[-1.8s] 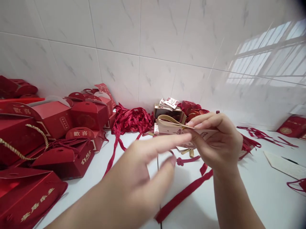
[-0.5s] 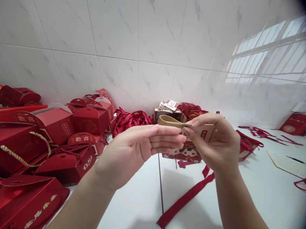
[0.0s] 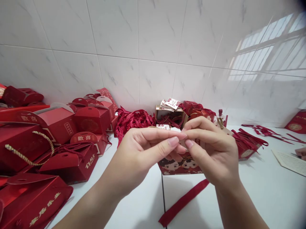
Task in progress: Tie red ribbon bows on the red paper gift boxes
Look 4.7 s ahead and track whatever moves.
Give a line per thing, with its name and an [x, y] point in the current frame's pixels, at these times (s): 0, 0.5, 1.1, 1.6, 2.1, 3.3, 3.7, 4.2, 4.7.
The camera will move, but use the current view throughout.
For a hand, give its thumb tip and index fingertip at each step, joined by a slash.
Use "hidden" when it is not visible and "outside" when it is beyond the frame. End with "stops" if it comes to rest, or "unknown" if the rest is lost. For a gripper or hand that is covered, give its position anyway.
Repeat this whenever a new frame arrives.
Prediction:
cartoon couple gift bag: [181, 153] [180, 152] [180, 146] [168, 153] [161, 147] [253, 127] stops
left hand: [180, 143]/[189, 136] [182, 146]/[193, 134] [173, 140]/[185, 124] [173, 126]/[170, 121] [165, 120]/[162, 121] [174, 131]/[169, 109] outside/[225, 162] [153, 146]/[148, 137] [153, 145]/[142, 136]
right hand: [188, 141]/[178, 139] [186, 141]/[176, 142] [188, 125]/[181, 128] [191, 125]/[182, 121] [224, 107]/[218, 112] [212, 104]/[198, 104] [226, 110]/[209, 104] [245, 112]/[237, 103] [171, 137]/[171, 134]

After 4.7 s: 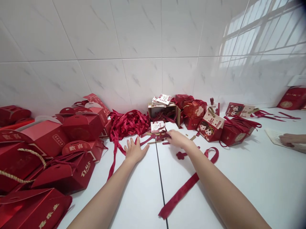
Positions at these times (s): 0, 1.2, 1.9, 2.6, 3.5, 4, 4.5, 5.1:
red gift box with cord handle: [67, 173] [67, 173] [18, 228] [148, 214] [154, 220] [149, 226] [150, 223] outside
red satin ribbon: [186, 187] [205, 168] [208, 165] [208, 167] [204, 174] [209, 179] [243, 207] [146, 191]
left hand: [148, 144]/[138, 136] [161, 158]/[168, 164] outside outside/[126, 192] [155, 202]/[161, 196] [152, 194]/[153, 204] outside/[146, 188] [129, 208]/[137, 184]
right hand: [164, 133]/[164, 130] [169, 163]/[169, 164] [178, 154]/[178, 153] [177, 158]/[179, 156] [161, 198]/[166, 190] [159, 197]/[154, 185] unknown

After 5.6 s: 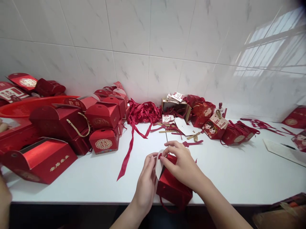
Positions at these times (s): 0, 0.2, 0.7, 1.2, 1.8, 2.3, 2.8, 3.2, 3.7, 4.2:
red gift box with cord handle: [174, 183] [177, 185] [176, 186] [179, 181] [174, 175] stops
red satin ribbon: [161, 155] [160, 158] [161, 159] [157, 159] [173, 161] [174, 165] [173, 163] [175, 160] [176, 161] [178, 166]
left hand: [154, 155]/[160, 155] [157, 155]/[160, 161] [162, 157]/[162, 162] [136, 161]/[138, 160] [163, 159]/[160, 159] [155, 160]/[151, 160] [154, 173]/[156, 177] [140, 151]/[143, 150] [131, 129]/[136, 129] [158, 108]/[157, 107]
right hand: [163, 157]/[162, 159] [164, 160]/[162, 161] [170, 168]/[160, 166] [211, 169]/[206, 165] [188, 166]/[192, 178] [197, 172]/[202, 177] [194, 178]/[194, 192] [216, 162]/[209, 160] [224, 148]/[222, 144] [218, 118]/[211, 119]

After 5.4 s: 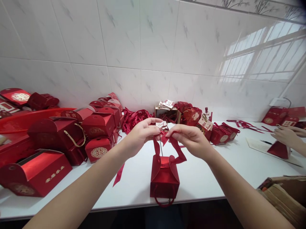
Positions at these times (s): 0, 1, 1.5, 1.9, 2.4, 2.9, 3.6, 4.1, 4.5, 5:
red satin ribbon: [172, 141] [165, 165] [165, 166] [165, 167] [165, 173] [166, 168] [166, 163] [168, 163] [167, 166] [166, 166]
left hand: [162, 130]/[164, 122] [133, 165]/[133, 164] [159, 165]/[154, 164] [148, 161]/[150, 162] [151, 173]/[153, 183] [162, 165]/[166, 173] [161, 170]/[169, 166] [162, 168]/[171, 169] [162, 165]/[166, 169] [161, 160]/[158, 167]
right hand: [172, 134]/[166, 139] [210, 164]/[211, 157] [177, 163]/[176, 152] [181, 161]/[179, 162] [185, 174]/[190, 186] [180, 164]/[178, 171] [169, 169]/[170, 172] [173, 172]/[175, 170] [173, 171]/[173, 172] [179, 164]/[179, 166]

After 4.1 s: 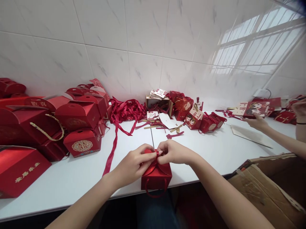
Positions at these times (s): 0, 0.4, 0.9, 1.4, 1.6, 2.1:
red satin ribbon: [157, 153] [157, 156] [155, 157] [154, 160] [153, 161] [153, 162]
left hand: [151, 159]/[161, 159] [151, 156]/[155, 159] [150, 151]/[147, 158] [145, 155]/[138, 162] [143, 155]/[137, 163] [140, 159]/[138, 164]
right hand: [162, 162]/[164, 160] [163, 161]/[162, 162] [169, 154]/[168, 156] [171, 159]/[174, 159] [173, 162]/[176, 158] [164, 184]/[163, 151]

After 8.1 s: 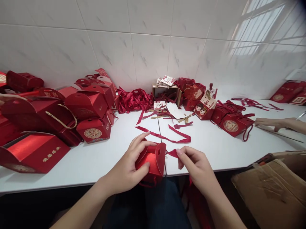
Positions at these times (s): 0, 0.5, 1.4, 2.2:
red gift box with cord handle: [151, 162] [152, 166] [149, 162] [150, 172]
red satin ribbon: [174, 154] [163, 153] [164, 175] [134, 147]
left hand: [146, 162]/[155, 148] [152, 155]/[154, 158] [129, 149]/[125, 145] [128, 145]/[131, 150]
right hand: [177, 149]/[180, 164] [162, 150]/[165, 160] [185, 153]/[179, 152] [141, 149]/[137, 153]

